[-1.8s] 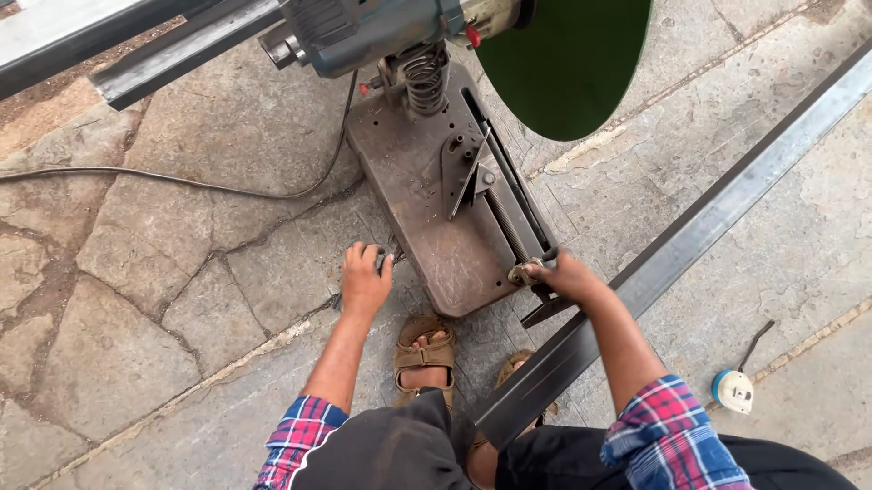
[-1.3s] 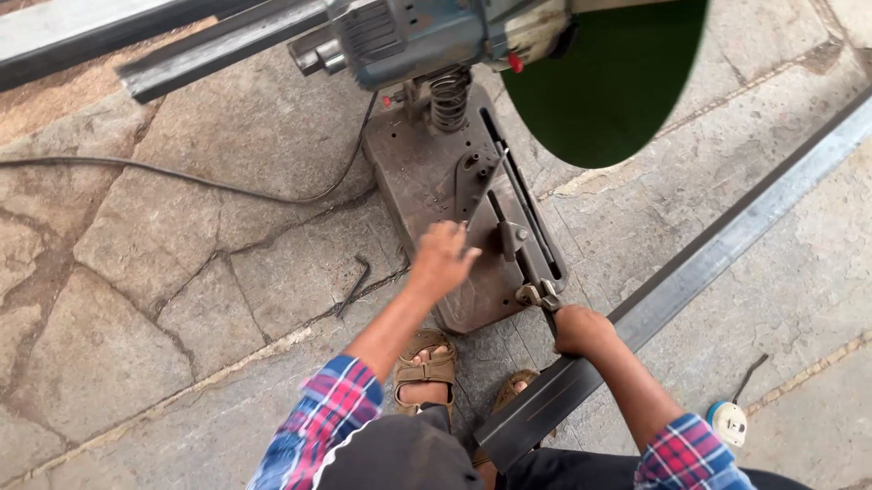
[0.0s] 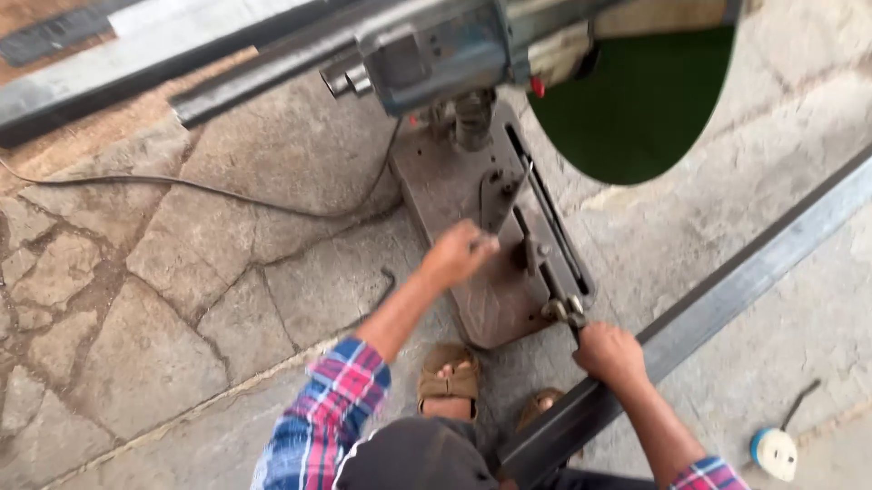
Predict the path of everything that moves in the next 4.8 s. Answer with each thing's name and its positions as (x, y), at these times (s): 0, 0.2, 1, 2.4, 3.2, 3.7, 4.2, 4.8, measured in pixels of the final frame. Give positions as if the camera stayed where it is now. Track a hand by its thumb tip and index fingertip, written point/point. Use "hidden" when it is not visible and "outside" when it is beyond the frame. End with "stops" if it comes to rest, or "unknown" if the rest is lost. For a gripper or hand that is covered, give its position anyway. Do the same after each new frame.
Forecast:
angled metal saw fence plate: (508, 204) (508, 215) (497, 224) (484, 209) (493, 219) (486, 205) (495, 223) (489, 226)
vise screw with clamp jaw: (564, 306) (565, 318) (557, 324) (549, 320) (546, 317) (549, 317) (549, 325) (542, 333)
left hand: (497, 250)/(484, 234) (499, 197)/(493, 183) (498, 206)/(496, 203) (472, 238)/(460, 225) (498, 272)/(470, 253) (467, 245)/(450, 219) (470, 204)/(488, 172) (485, 278)/(485, 251)
right hand: (584, 353)/(593, 347) (577, 357)/(593, 354) (568, 349)/(586, 339) (573, 345)/(587, 340) (571, 340)/(584, 332) (569, 338)/(587, 336) (569, 345)/(584, 338) (591, 317)/(589, 300)

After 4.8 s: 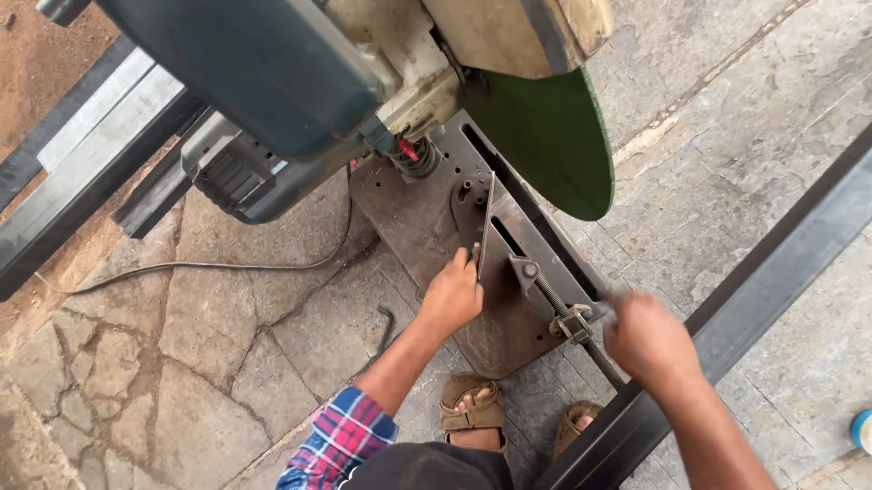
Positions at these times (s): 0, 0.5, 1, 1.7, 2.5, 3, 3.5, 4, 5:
L-shaped hex key: (384, 335) (384, 335) (380, 339) (375, 344) (559, 224) (447, 166) (448, 193) (451, 197) (465, 197)
left hand: (478, 289)/(476, 257) (458, 227)/(462, 185) (447, 215)/(452, 181) (388, 344)/(362, 344) (485, 290)/(441, 265) (477, 280)/(451, 261) stops
right hand: (600, 324)/(601, 299) (487, 252)/(516, 226) (511, 220)/(520, 206) (509, 195)/(520, 174) (560, 225)/(565, 218) (475, 180)/(465, 166) (458, 186)/(449, 187) (471, 189)/(457, 194) (475, 217)/(483, 182)

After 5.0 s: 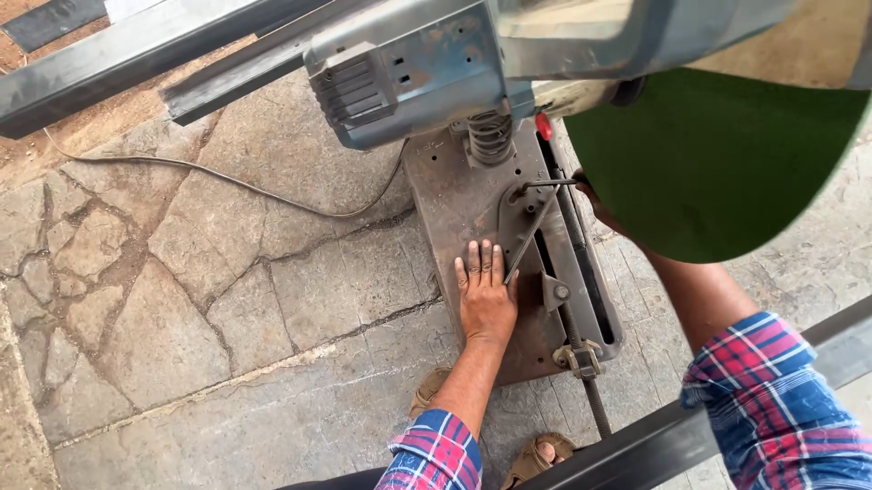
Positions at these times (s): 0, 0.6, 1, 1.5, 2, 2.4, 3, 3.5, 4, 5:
L-shaped hex key: (553, 182) (560, 162) (569, 262) (538, 245) (508, 228) (486, 215) (498, 207) (515, 199) (531, 191) (524, 186)
angled metal saw fence plate: (529, 227) (529, 230) (529, 228) (532, 212) (547, 209) (538, 205) (538, 218) (543, 212) (544, 208) (539, 216)
left hand: (514, 272)/(494, 247) (515, 274)/(494, 248) (516, 272)/(495, 247) (504, 283)/(491, 253) (482, 291)/(476, 255) (485, 211)/(482, 205) (537, 197)/(531, 189) (533, 189)/(534, 189) (539, 201)/(531, 183) (536, 188)/(521, 176)
right hand: (548, 206)/(565, 177) (570, 230)/(581, 207) (574, 279)/(569, 266) (487, 234)/(487, 223) (485, 219)/(504, 202) (508, 228)/(543, 208) (576, 228)/(593, 215) (530, 236)/(553, 220) (531, 235)/(548, 218) (523, 241)/(553, 214)

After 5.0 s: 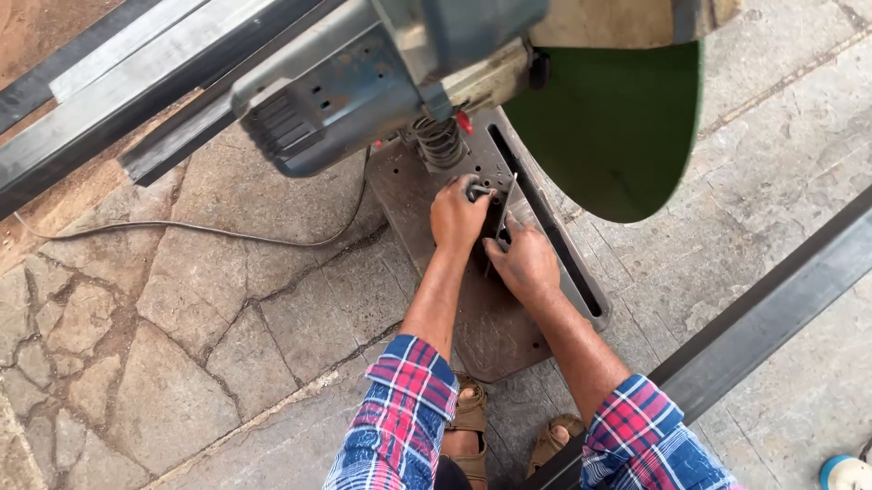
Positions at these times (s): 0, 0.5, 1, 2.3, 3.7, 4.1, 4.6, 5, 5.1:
L-shaped hex key: (480, 191) (474, 184) (464, 216) (471, 203) hidden (445, 203) (444, 196) (443, 192) (458, 191)
left hand: (492, 191)/(476, 181) (476, 194)/(468, 176) (466, 217)/(455, 207) (483, 216)/(472, 179) (489, 186)/(479, 183) (493, 191)/(487, 187) (486, 188)/(483, 182) (487, 192)/(491, 171) (482, 205)/(471, 199)

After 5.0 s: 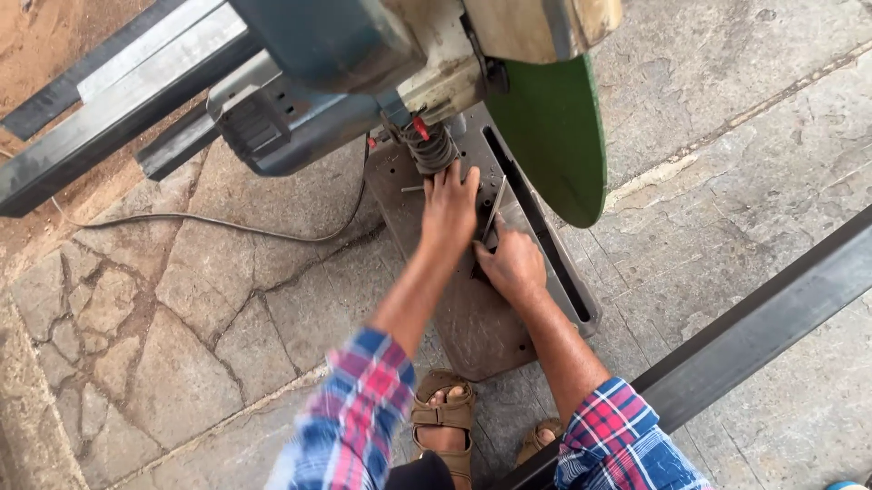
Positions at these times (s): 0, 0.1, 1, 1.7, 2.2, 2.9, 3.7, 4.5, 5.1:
L-shaped hex key: (431, 188) (446, 188) (445, 181) (431, 242) (439, 343) (432, 294) (436, 255) (465, 192) (466, 191)
left hand: (475, 188)/(478, 168) (469, 201)/(459, 195) (416, 173)/(423, 170) (428, 259)/(420, 262) (456, 321)/(459, 316) (437, 286)/(443, 282) (448, 266)/(450, 251) (462, 202)/(463, 186) (463, 200)/(463, 184)
right hand: (474, 247)/(501, 211) (474, 250)/(503, 209) (473, 249)/(502, 218) (476, 247)/(505, 216) (512, 224)/(514, 219) (526, 215)/(522, 214) (527, 217)/(524, 215) (527, 215)/(525, 214) (506, 221)/(518, 217)

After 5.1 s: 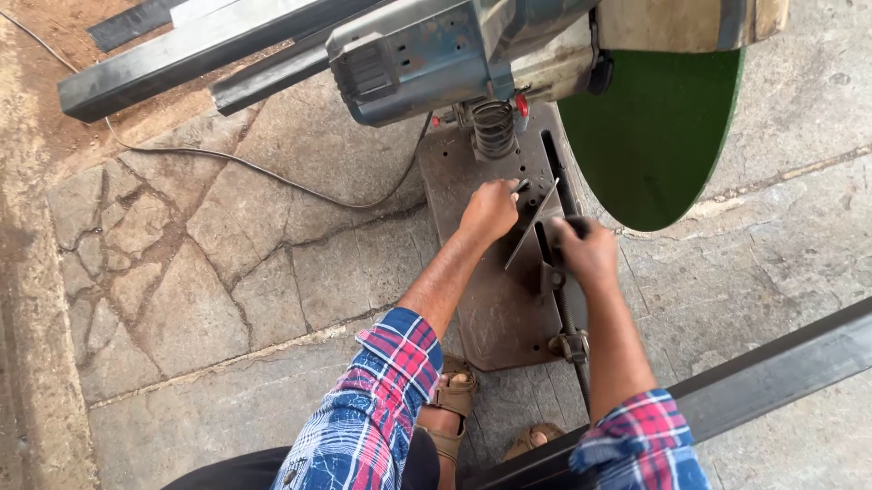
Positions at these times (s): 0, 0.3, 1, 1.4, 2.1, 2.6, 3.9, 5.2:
L-shaped hex key: (518, 188) (510, 188) (492, 189) (501, 191) (516, 193) (504, 200) (525, 197) (531, 198)
angled metal saw fence plate: (530, 223) (537, 212) stops
left hand: (514, 196)/(516, 181) (522, 191)/(520, 177) (542, 185)/(525, 178) (542, 185)/(522, 183) (525, 196)/(518, 169) (498, 198)/(508, 187) (536, 200)/(535, 196) (537, 200)/(540, 208)
right hand: (553, 223)/(563, 222) (511, 243)/(545, 220) (515, 241)/(547, 218) (515, 247)/(545, 221) (519, 244)/(549, 219) (516, 247)/(552, 218) (513, 246)/(550, 214) (512, 250)/(544, 219)

